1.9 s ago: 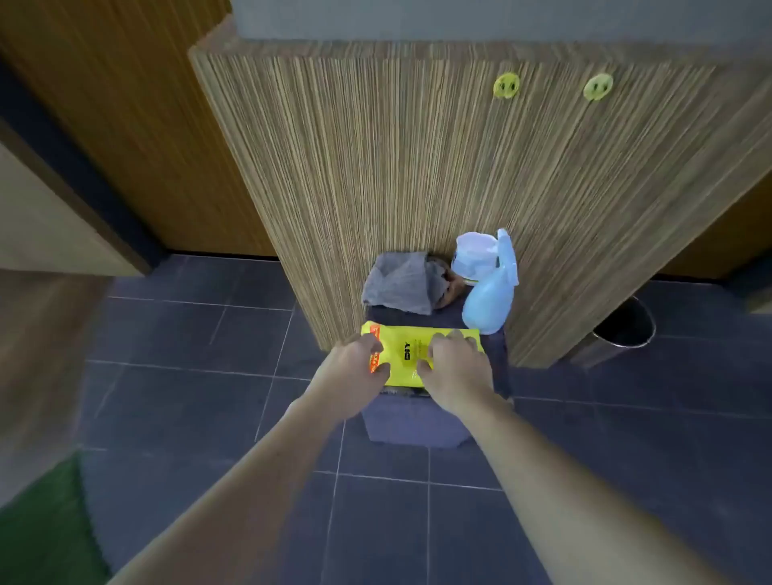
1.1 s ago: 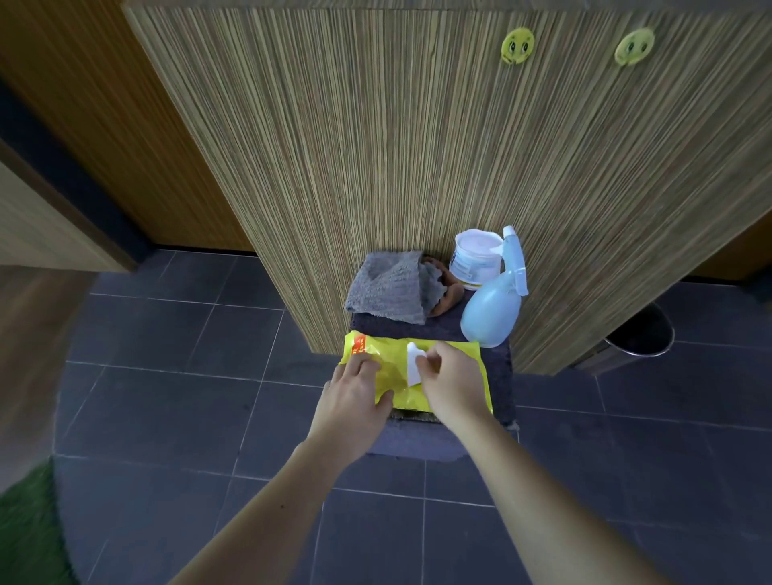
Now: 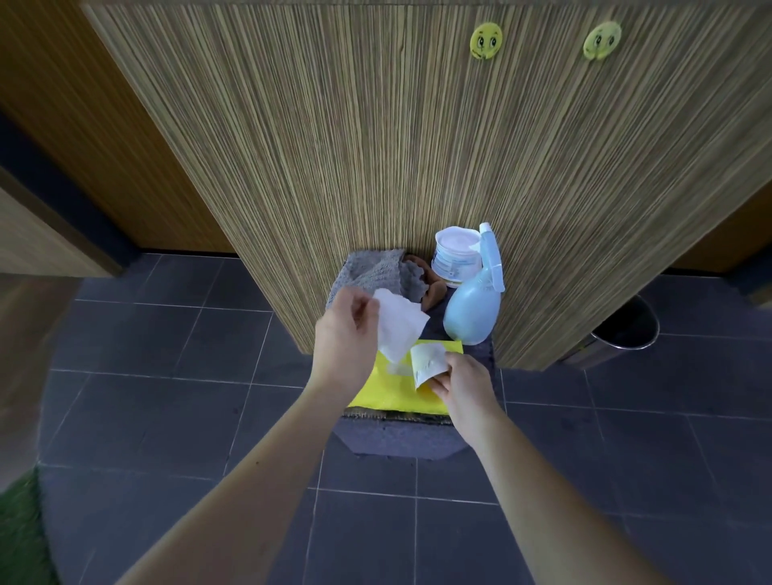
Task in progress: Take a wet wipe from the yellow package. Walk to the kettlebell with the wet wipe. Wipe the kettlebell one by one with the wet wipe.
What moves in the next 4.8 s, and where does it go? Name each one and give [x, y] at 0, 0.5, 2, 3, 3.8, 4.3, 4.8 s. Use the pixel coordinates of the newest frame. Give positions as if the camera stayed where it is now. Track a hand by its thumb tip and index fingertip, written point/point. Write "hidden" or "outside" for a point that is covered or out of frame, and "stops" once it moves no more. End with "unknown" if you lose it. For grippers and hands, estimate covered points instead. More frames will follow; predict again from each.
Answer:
white wet wipe: [397, 324] [367, 348] hidden hidden hidden outside outside
left hand: [369, 301]/[372, 308] [351, 324]/[357, 335] unknown
right hand: [444, 362]/[433, 356] [383, 404]/[377, 377] unknown

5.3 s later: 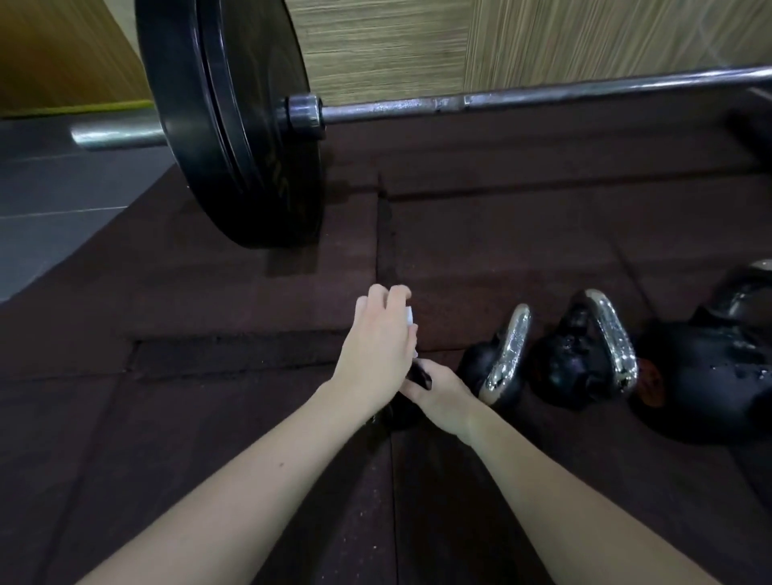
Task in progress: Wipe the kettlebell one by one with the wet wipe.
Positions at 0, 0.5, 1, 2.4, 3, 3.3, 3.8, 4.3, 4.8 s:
white wet wipe: [409, 316] [371, 404] hidden [405, 320] [396, 312] [382, 369] [409, 328] [388, 337] [364, 392]
left hand: [412, 322]/[407, 291] [390, 410]/[367, 373] [404, 320]/[397, 322] [419, 323]/[405, 335] [417, 300]/[417, 313] [383, 346]/[378, 357] [382, 337]/[381, 320] [391, 337]/[382, 350] [368, 396]/[375, 386]
right hand: [396, 380]/[403, 364] [397, 383]/[408, 363] [398, 382]/[404, 364] [387, 409]/[404, 376] stops

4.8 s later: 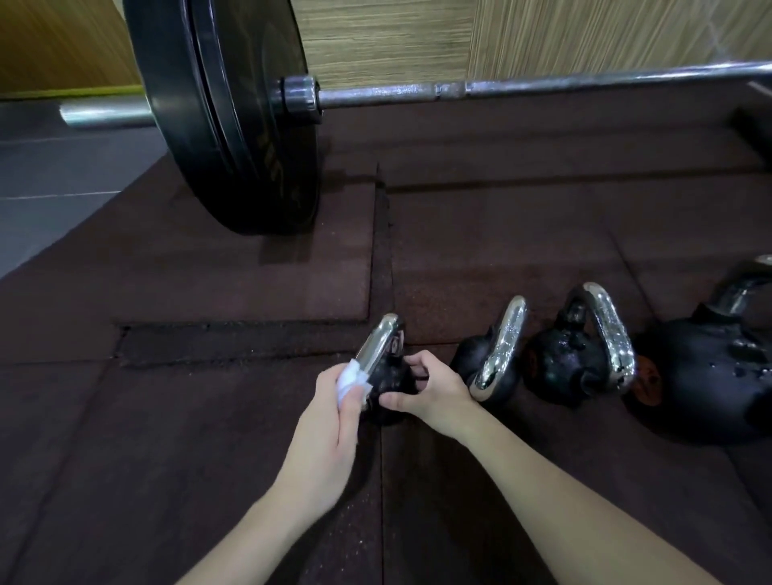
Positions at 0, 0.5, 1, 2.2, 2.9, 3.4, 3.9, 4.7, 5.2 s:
white wet wipe: [352, 381] [391, 324] [400, 305] [522, 308] [528, 307] [529, 292] [526, 297] [539, 304] [511, 345]
left hand: [355, 385]/[364, 376] [395, 346]/[394, 324] [401, 310]/[386, 323] [537, 296]/[515, 278] [534, 303]/[540, 295] [539, 289]/[546, 287] [528, 301]/[512, 294] [529, 294]/[528, 283] [517, 360]/[509, 318]
right hand: [376, 401]/[398, 368] [377, 402]/[399, 374] [378, 399]/[399, 361] [490, 396]/[512, 349] [486, 405]/[515, 351] [481, 408]/[506, 344] [481, 408]/[505, 345] [482, 408]/[506, 344] [483, 400]/[509, 343]

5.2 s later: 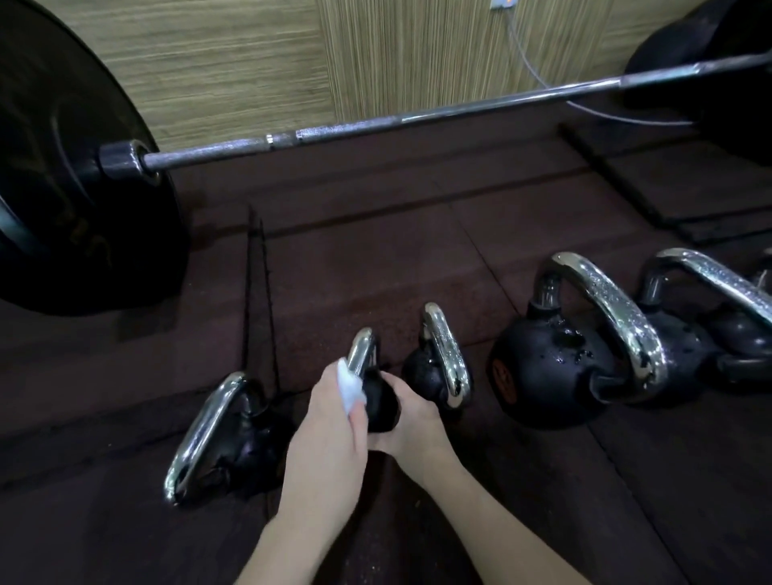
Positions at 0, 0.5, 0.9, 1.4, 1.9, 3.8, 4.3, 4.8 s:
white wet wipe: [350, 385] [357, 367] [355, 374] [422, 281] [478, 377] [449, 309] [440, 289] [459, 394]
left hand: [357, 399]/[345, 357] [363, 373]/[369, 352] [364, 382]/[352, 345] [426, 284]/[428, 273] [472, 362]/[481, 325] [450, 313]/[443, 314] [440, 292]/[439, 310] [472, 402]/[445, 365]
right hand: [355, 441]/[379, 374] [354, 447]/[379, 374] [358, 438]/[386, 372] [403, 449]/[411, 424] [438, 418]/[459, 363] [439, 416]/[462, 365] [451, 402]/[455, 372] [455, 406]/[466, 362]

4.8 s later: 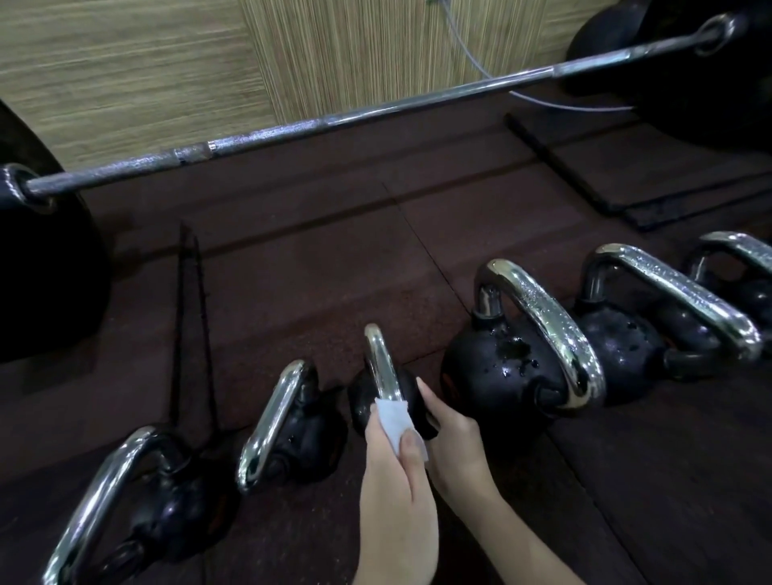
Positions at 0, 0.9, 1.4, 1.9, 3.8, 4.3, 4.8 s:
white wet wipe: [397, 425] [421, 421] [391, 325] [456, 410] [506, 272] [520, 281] [534, 289]
left hand: [409, 433]/[382, 391] [406, 454]/[413, 390] [382, 336]/[394, 326] [443, 415]/[475, 394] [498, 263]/[513, 270] unknown
right hand: [405, 428]/[415, 379] [407, 410]/[409, 392] [387, 451]/[412, 387] [496, 448]/[534, 456] [509, 427]/[562, 344] [508, 421]/[555, 349] [511, 423]/[566, 344]

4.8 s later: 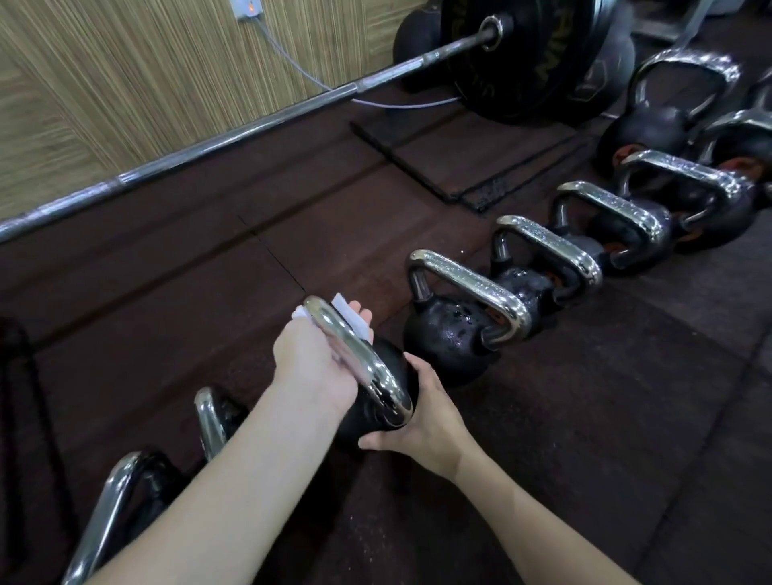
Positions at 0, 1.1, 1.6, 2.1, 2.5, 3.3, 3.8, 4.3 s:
white wet wipe: [345, 317] [362, 398] [424, 203] [497, 316] [504, 292] [503, 290] [449, 253] [536, 310]
left hand: [315, 310]/[346, 305] [383, 364]/[363, 385] [413, 191]/[435, 202] [517, 279]/[485, 295] [501, 294]/[491, 302] [493, 292]/[488, 295] [435, 236]/[446, 269] [528, 300]/[515, 306]
right hand: [359, 443]/[405, 348] [359, 442]/[406, 347] [406, 416]/[424, 380] [453, 368]/[481, 321] [454, 369]/[481, 326] [454, 372]/[481, 325] [456, 370]/[488, 317] [455, 363]/[481, 326]

